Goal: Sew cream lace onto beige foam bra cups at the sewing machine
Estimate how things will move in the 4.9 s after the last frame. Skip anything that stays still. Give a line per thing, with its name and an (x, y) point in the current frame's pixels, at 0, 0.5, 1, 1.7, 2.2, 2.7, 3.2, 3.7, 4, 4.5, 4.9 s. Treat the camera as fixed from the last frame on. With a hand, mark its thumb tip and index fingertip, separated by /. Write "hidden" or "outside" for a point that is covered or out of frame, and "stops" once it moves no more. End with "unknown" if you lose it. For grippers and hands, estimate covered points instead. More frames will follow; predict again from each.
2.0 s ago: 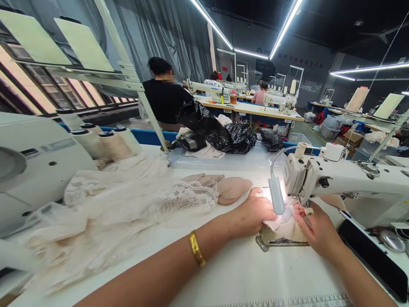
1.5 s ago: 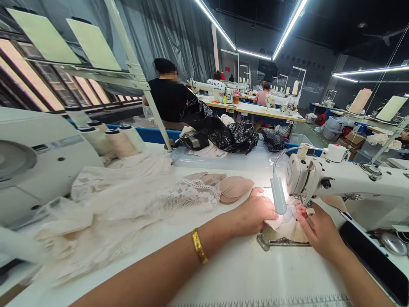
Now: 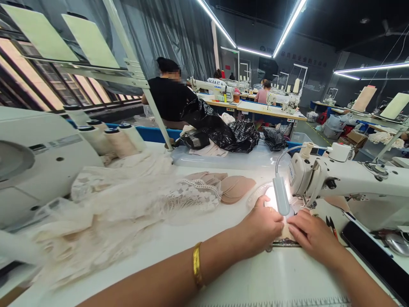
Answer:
lace-covered foam bra cup: (272, 203) (270, 192) stops
cream lace piece: (189, 194) (189, 194) (205, 229) outside (249, 303) (249, 277) (249, 295) (248, 301) (260, 298) (256, 218) (263, 219)
beige foam bra cup: hidden hidden hidden hidden hidden hidden (190, 187) (245, 268) (251, 267) (265, 228) (272, 229)
left hand: (275, 230)/(273, 234) (279, 219)/(279, 222) (228, 268)/(226, 242) (233, 303)/(241, 303) (250, 259)/(226, 264) (232, 216)/(225, 211) (191, 179)/(199, 179) (244, 251)/(244, 242) (263, 256)/(255, 244) (253, 248)/(251, 251) (266, 232)/(259, 243)
right hand: (293, 226)/(287, 228) (294, 221)/(289, 218) (293, 225)/(288, 226) (256, 282)/(256, 250) (271, 254)/(272, 251) (272, 230)/(273, 238) (268, 232)/(270, 233) (267, 248)/(272, 233) (282, 241)/(281, 232) (281, 228)/(277, 239) (292, 232)/(277, 237)

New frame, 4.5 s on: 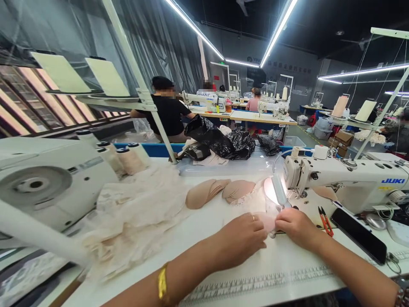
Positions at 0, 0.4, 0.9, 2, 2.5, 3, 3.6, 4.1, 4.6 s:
cream lace piece: (259, 213) (265, 214) (266, 216) (275, 220) (276, 219) (259, 232) (268, 240) (273, 238) (275, 239)
beige foam bra cup: (267, 222) (273, 222) (275, 224) (278, 218) (278, 219) (268, 234) (274, 243) (278, 240) (279, 241)
left hand: (259, 239)/(257, 241) (268, 225)/(263, 234) (271, 226)/(271, 232) (278, 215)/(275, 219) (277, 209)/(274, 213) (275, 248)/(281, 252) (262, 223)/(265, 223) (267, 221)/(273, 220) (270, 220)/(275, 221)
right hand: (281, 221)/(278, 230) (291, 223)/(278, 228) (291, 225)/(278, 231) (290, 218)/(285, 222) (290, 216)/(284, 219) (278, 231)/(281, 215) (286, 255)/(289, 226) (286, 248)/(293, 221) (286, 249)/(295, 222)

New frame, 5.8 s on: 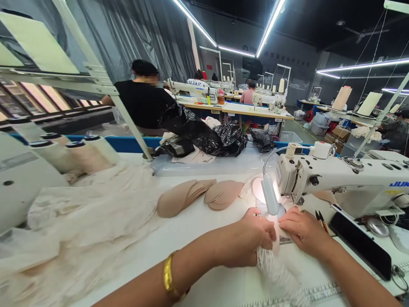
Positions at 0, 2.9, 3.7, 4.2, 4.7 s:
orange thread snips: (322, 223) (322, 223) (301, 217) stops
cream lace piece: (273, 252) (280, 224) stops
beige foam bra cup: (272, 235) (279, 219) stops
left hand: (257, 256)/(260, 265) (269, 221)/(266, 230) unknown
right hand: (289, 224)/(280, 232) (295, 218)/(286, 216) (295, 212)/(290, 210) stops

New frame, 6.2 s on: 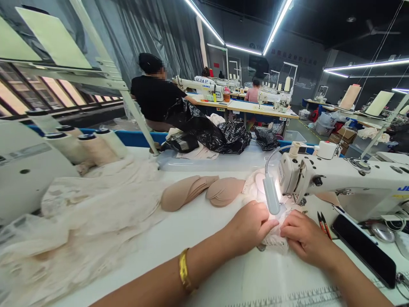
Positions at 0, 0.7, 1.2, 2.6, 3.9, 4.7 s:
orange thread snips: (324, 225) (324, 225) (287, 241) (272, 237) (276, 239) (273, 235)
cream lace piece: (277, 230) (276, 254) (264, 261) (260, 264) stops
beige foam bra cup: (277, 223) (272, 249) (258, 252) (255, 248) stops
left hand: (272, 224)/(261, 232) (265, 243)/(261, 247) (267, 235)/(262, 239) (266, 232)/(265, 236) stops
right hand: (290, 234)/(285, 246) (322, 226)/(318, 224) (275, 238)/(279, 244) (279, 240)/(273, 230) (275, 240)/(273, 230) (282, 238)/(273, 229)

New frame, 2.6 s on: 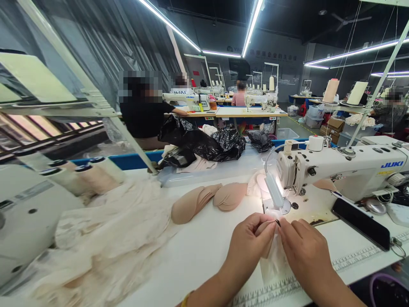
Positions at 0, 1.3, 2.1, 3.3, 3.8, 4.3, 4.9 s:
orange thread snips: (280, 224) (284, 226) (280, 223) (290, 226) (304, 232) (302, 238) (301, 246)
cream lace piece: (273, 252) (273, 250) (275, 251) (277, 248) (282, 232) (282, 233) (281, 237)
beige foam bra cup: (267, 239) (266, 236) (267, 237) (271, 237) (277, 227) stops
left hand: (274, 223)/(274, 227) (275, 221)/(274, 225) (275, 223)/(274, 227) (280, 232)/(278, 232) (272, 235)/(285, 240) (278, 241)/(286, 242) (276, 239)/(286, 241)
right hand: (287, 227)/(280, 221) (283, 228)/(280, 220) (289, 225)/(280, 220) (282, 230)/(293, 235) (292, 237)/(301, 244) (287, 238)/(293, 247) (292, 248)/(292, 250)

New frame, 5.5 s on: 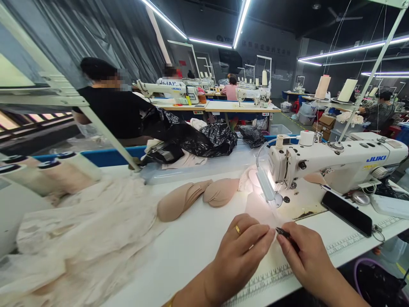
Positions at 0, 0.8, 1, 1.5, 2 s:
orange thread snips: (285, 235) (320, 229) stops
cream lace piece: (270, 229) (272, 227) (275, 238) (271, 250) (274, 261)
beige foam bra cup: (264, 219) (269, 224) (274, 238) (271, 259) (275, 262)
left hand: (268, 234)/(275, 235) (262, 223)/(272, 220) (286, 253)/(286, 216) (270, 232)/(279, 222) (265, 247)/(271, 228)
right hand: (280, 236)/(278, 242) (282, 224)/(282, 209) (282, 215)/(279, 207) (282, 245)/(283, 210) (298, 241)/(295, 215)

